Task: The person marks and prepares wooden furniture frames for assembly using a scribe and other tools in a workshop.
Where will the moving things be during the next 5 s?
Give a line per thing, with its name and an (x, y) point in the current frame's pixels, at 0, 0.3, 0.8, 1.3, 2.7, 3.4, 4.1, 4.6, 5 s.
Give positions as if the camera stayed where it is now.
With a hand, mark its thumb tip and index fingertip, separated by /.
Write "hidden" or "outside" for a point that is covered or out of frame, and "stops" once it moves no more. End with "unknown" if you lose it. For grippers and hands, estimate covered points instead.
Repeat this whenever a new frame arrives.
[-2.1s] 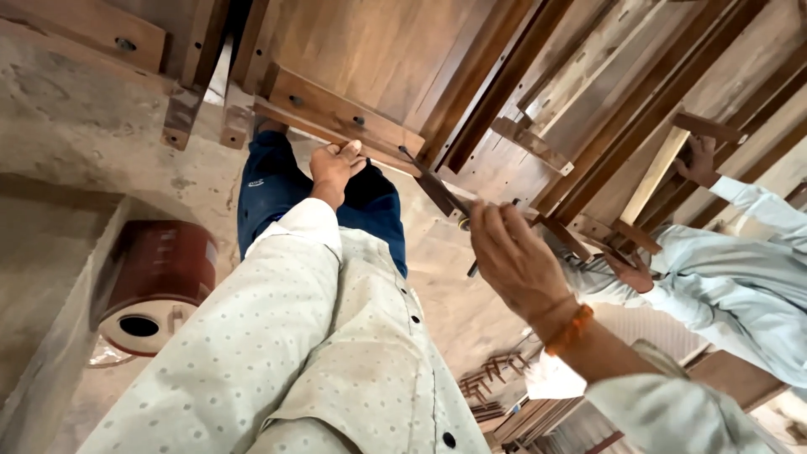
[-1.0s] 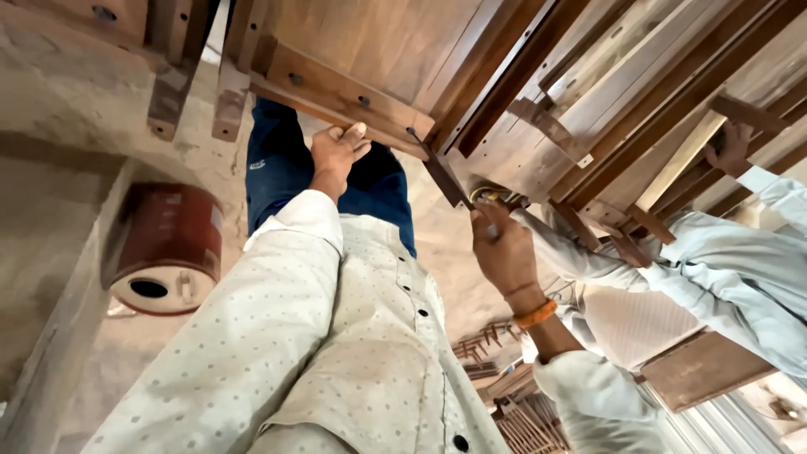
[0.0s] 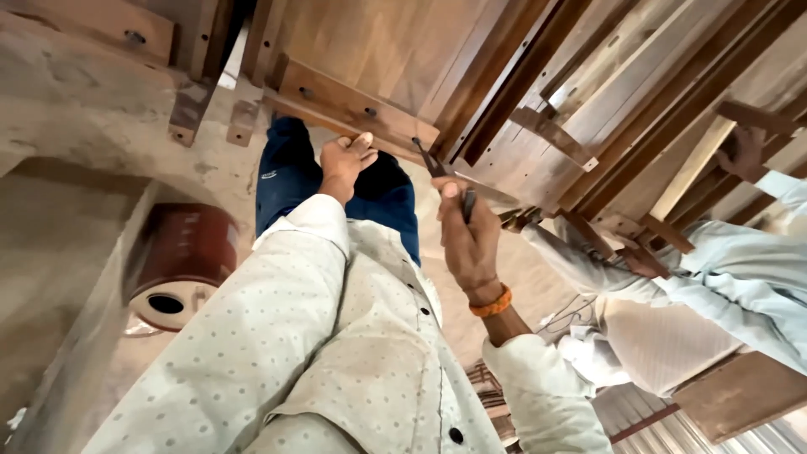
dark metal T-handle wrench: (444, 175) (449, 180) (464, 197) (450, 219) (469, 196) (470, 234) (289, 270) (262, 293) (287, 238)
left hand: (369, 135)/(368, 144) (368, 137)/(368, 144) (368, 139)/(368, 144) (369, 136)/(369, 140) (370, 136)/(367, 141) (452, 217)/(464, 204) (320, 261)/(311, 249) (289, 273)/(285, 262) (280, 234)/(284, 220)
right hand: (449, 191)/(435, 188) (461, 194)/(447, 191) (535, 202)/(525, 187) (494, 249)/(499, 235) (481, 216)/(483, 215) (509, 268)/(482, 236) (420, 168)/(428, 158) (437, 180)/(429, 169) (355, 262)/(333, 239)

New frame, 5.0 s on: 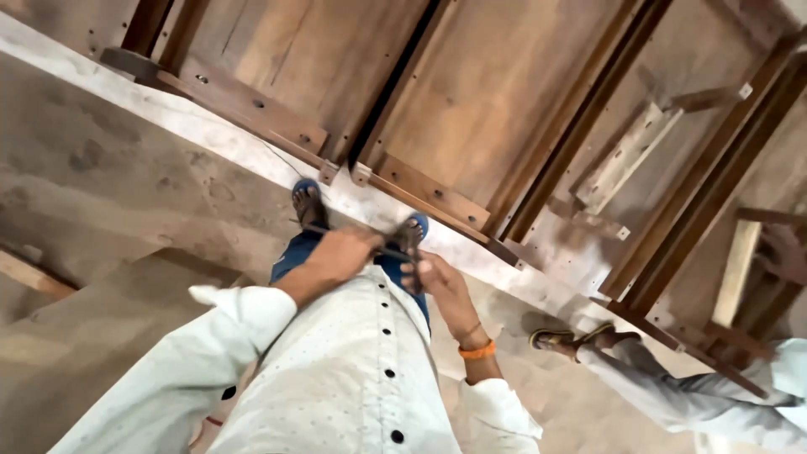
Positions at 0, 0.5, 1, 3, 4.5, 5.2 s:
dark metal T-handle wrench: (378, 248) (453, 265) (461, 241) (474, 213) (470, 236) (439, 205)
left hand: (371, 250)/(375, 242) (348, 200)/(353, 194) (349, 185)/(349, 178) (369, 196)/(363, 189) (351, 196)/(357, 191) (352, 207)/(358, 202)
right hand: (433, 261)/(413, 251) (486, 288)/(482, 285) (505, 262)/(503, 262) (525, 235)/(526, 234) (506, 268)/(517, 276) (469, 234)/(472, 233)

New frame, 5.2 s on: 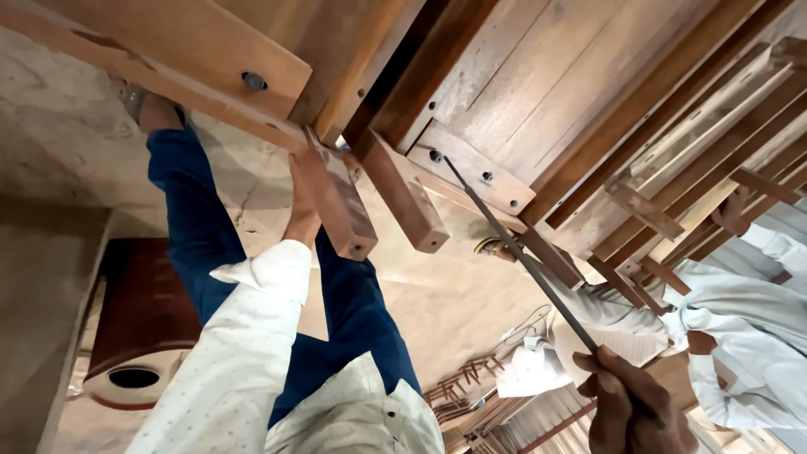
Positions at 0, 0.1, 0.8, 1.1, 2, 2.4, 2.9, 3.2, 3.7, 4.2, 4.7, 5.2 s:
dark metal T-handle wrench: (530, 266) (531, 267) (529, 274) (544, 297) outside (777, 404) (716, 354) (674, 341) (734, 368) (740, 379) (673, 355) outside
left hand: (312, 151)/(319, 142) (320, 144)/(324, 141) (307, 129)/(319, 135) (338, 171)/(348, 168) (399, 158)/(405, 177) (390, 155)/(402, 177) (364, 155)/(400, 190) (374, 158)/(410, 198) (377, 157)/(412, 194) (375, 157)/(411, 195) (376, 158)/(408, 198) (372, 158)/(404, 192)
right hand: (614, 371)/(609, 358) (615, 369)/(611, 356) (612, 379)/(610, 354) (605, 389)/(598, 366) outside outside outside/(806, 421) outside/(792, 375) outside outside (694, 453)/(750, 382) outside

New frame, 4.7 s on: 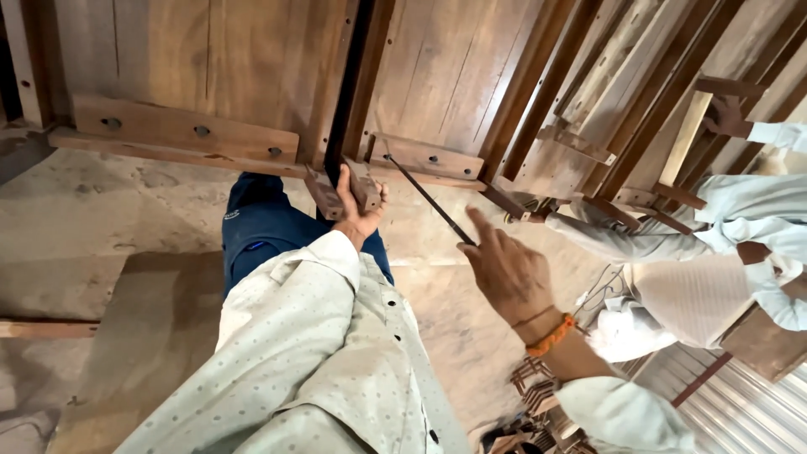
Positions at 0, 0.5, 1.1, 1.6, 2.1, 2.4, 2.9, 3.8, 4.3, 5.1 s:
left hand: (341, 164)/(367, 181) (341, 164)/(366, 178) (341, 163)/(368, 179) (340, 165)/(361, 177) (342, 164)/(363, 175) (340, 168)/(360, 178) (342, 166)/(361, 178) (339, 164)/(360, 173) (341, 166)/(363, 178) (366, 198)/(340, 164)
right hand: (462, 248)/(473, 210) (489, 238)/(478, 216) (490, 242)/(503, 212) (480, 249)/(486, 226) (472, 247)/(478, 216) (482, 247)/(473, 227) (464, 247)/(481, 234) (464, 256)/(456, 231) (444, 239)/(464, 246) (436, 241)/(430, 217)

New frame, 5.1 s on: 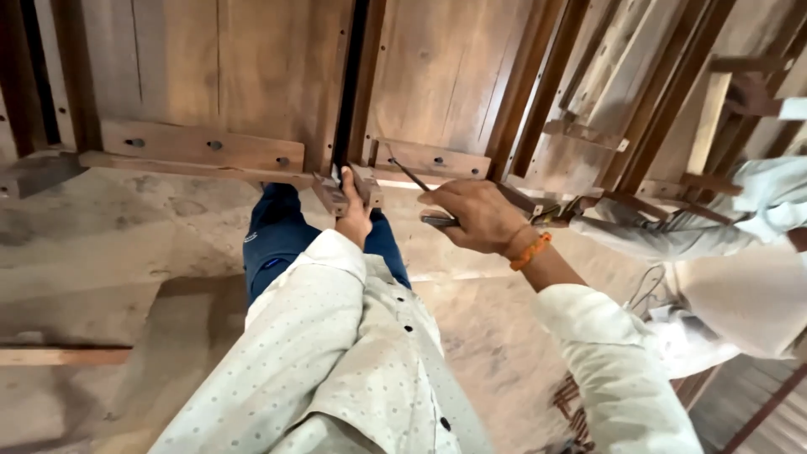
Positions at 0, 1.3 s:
dark metal T-handle wrench: (420, 184) (456, 182)
left hand: (373, 203)/(346, 170) (340, 178)/(357, 176)
right hand: (432, 222)/(424, 200) (458, 179)/(457, 166)

